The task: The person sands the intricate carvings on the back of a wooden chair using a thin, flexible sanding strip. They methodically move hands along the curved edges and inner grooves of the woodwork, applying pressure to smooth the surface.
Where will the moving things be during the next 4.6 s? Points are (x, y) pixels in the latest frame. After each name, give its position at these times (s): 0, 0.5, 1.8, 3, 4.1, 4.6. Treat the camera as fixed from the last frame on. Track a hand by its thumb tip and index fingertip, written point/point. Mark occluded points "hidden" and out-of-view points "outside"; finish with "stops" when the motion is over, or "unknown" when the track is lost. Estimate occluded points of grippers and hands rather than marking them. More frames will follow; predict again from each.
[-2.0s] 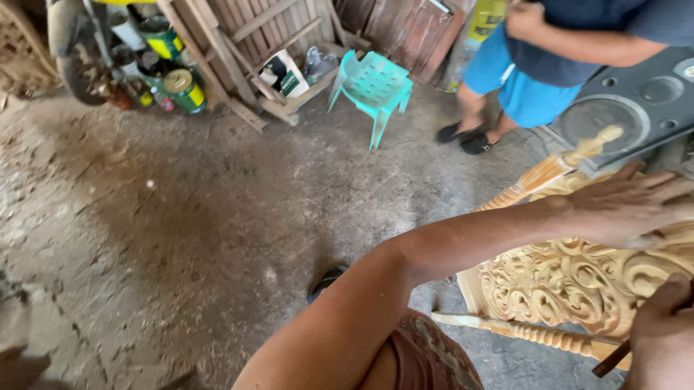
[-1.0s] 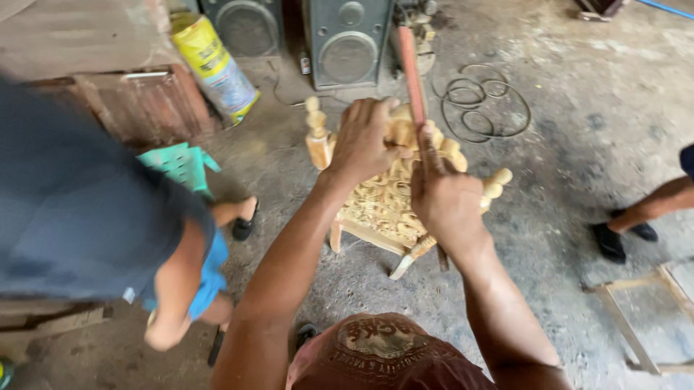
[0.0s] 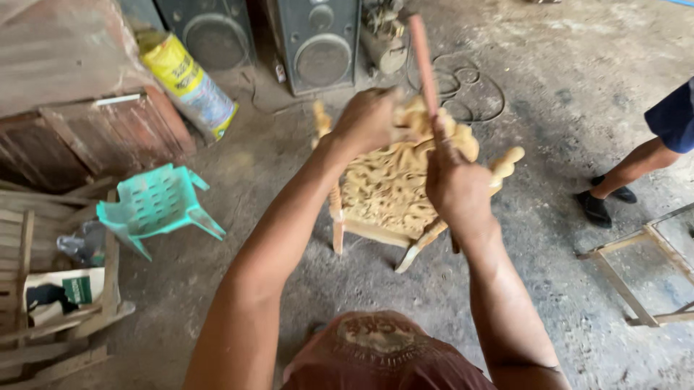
carved wooden chair: (399, 179) (384, 179) (393, 166) (392, 174) (385, 174) (381, 181)
long reddish sanding stick: (437, 130) (432, 147) (432, 150) (440, 167) (487, 53) (395, 152)
left hand: (416, 145)/(393, 108) (419, 146)/(401, 111) (418, 129)/(400, 97) (417, 143)/(393, 105) (377, 151)/(357, 110) (392, 212)/(390, 179)
right hand: (427, 156)/(436, 120) (428, 152)/(438, 125) (432, 153)/(435, 127) (438, 171)/(446, 137) (501, 5)/(491, 17) (402, 164)/(385, 165)

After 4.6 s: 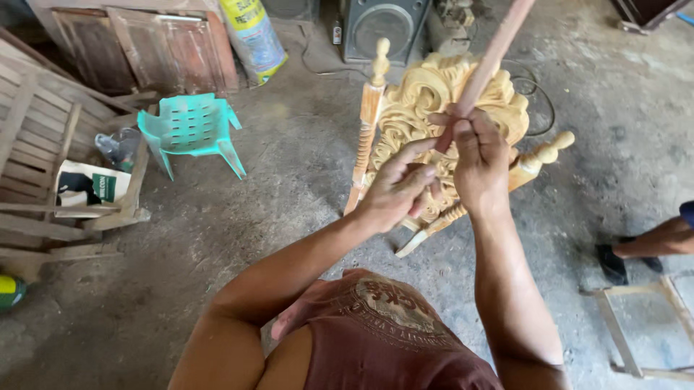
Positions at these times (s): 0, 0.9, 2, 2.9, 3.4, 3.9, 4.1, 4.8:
carved wooden chair: (434, 141) (451, 143) (446, 154) (456, 143) (458, 133) (460, 145) (467, 143) (454, 152)
long reddish sanding stick: (461, 110) (445, 74) (436, 111) (444, 90) (427, 95) (468, 77) (466, 83) (460, 81)
left hand: (435, 172)/(443, 142) (444, 85)/(444, 79) (438, 116)/(440, 105) (444, 95)/(448, 80) (431, 102)/(439, 92) (473, 90)/(473, 69) (462, 111)/(467, 78) (461, 97)/(466, 63)
right hand: (463, 123)/(445, 123) (508, 64)/(514, 97) (545, 11)/(549, 4) (513, 62)/(506, 104) (514, 54)/(508, 94) (520, 54)/(512, 91) (518, 61)/(511, 94) (509, 61)/(503, 95)

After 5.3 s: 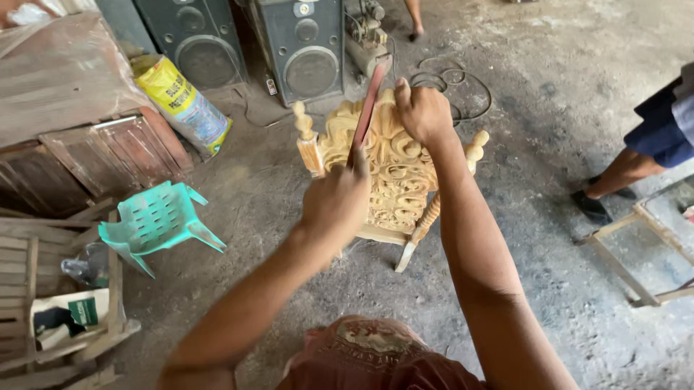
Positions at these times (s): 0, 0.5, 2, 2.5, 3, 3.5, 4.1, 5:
long reddish sanding stick: (352, 160) (360, 118) (357, 168) (371, 118) (346, 167) (364, 118) (359, 122) (349, 164)
left hand: (360, 166)/(355, 137) (364, 125)/(367, 114) (372, 162)/(370, 109) (375, 131)/(373, 97) (355, 158)/(354, 137) (366, 126)/(368, 86) (363, 138)/(364, 98) (358, 174)/(354, 138)

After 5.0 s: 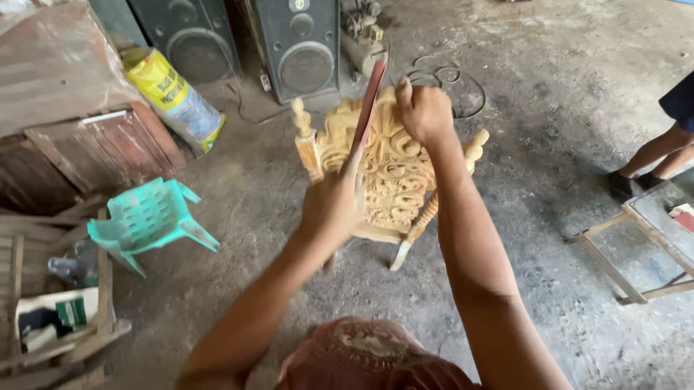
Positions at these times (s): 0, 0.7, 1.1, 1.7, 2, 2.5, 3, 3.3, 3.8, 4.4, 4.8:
carved wooden chair: (385, 171) (385, 171) (386, 169) (388, 171) (381, 174) (381, 176) (356, 167) (356, 167) (356, 167) (380, 176) (384, 180)
long reddish sanding stick: (352, 165) (356, 164) (353, 162) (360, 151) (353, 135) (335, 197) (371, 186) (317, 202) (358, 229) (434, 213) (414, 196)
left hand: (361, 175)/(357, 139) (362, 170)/(359, 130) (358, 168)/(364, 121) (369, 158)/(365, 124) (362, 143)/(359, 118) (343, 213)/(339, 190) (345, 227)/(342, 194) (323, 193)/(333, 197) (368, 192)/(371, 208) (428, 141)/(402, 105) (425, 139)/(399, 108)
right hand: (401, 83)/(409, 106) (404, 76)/(411, 102) (404, 74)/(411, 103) (403, 80)/(409, 108) (399, 86)/(406, 112) (399, 88)/(407, 111) (359, 205)/(359, 208) (320, 230)/(331, 218) (347, 256)/(367, 237) (422, 217)/(437, 198) (415, 182)/(423, 170)

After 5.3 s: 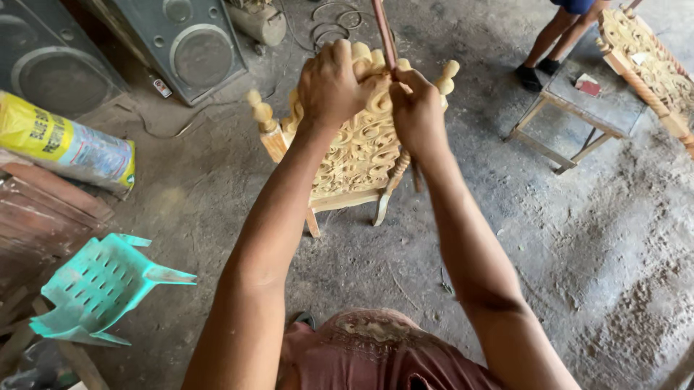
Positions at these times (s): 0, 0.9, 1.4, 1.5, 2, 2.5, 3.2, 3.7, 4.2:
long reddish sanding stick: (395, 78) (387, 106) (387, 108) (397, 138) (386, 84) (388, 137) (390, 122) (388, 96) (391, 115)
left hand: (387, 80)/(346, 58) (374, 72)/(343, 55) (381, 73)/(350, 55) (380, 69)/(348, 52) (382, 75)/(349, 56) (382, 74)/(351, 58) (390, 71)/(361, 54) (391, 71)/(360, 51) (391, 75)/(358, 57)
right hand: (393, 96)/(394, 80) (382, 116)/(386, 95) (377, 98)/(382, 76) (388, 125)/(390, 102) (384, 100)/(387, 79) (382, 132)/(387, 112) (385, 117)/(392, 93) (381, 97)/(381, 81) (385, 117)/(390, 98)

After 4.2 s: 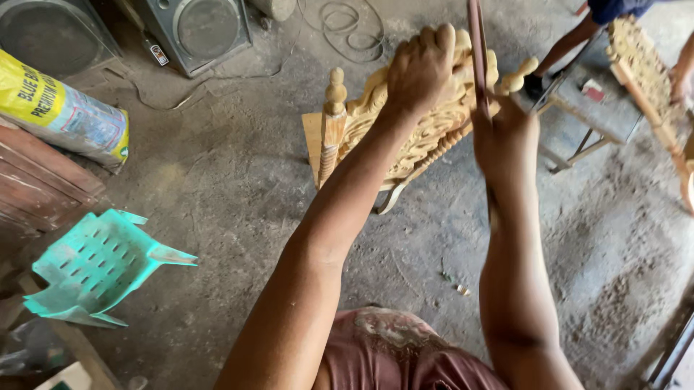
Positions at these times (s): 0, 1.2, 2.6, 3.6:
long reddish sanding stick: (484, 108) (474, 121) (521, 227) (556, 199)
right hand: (478, 109)/(484, 90) (470, 107)/(475, 86) (519, 236)/(518, 212) (556, 213)/(559, 191)

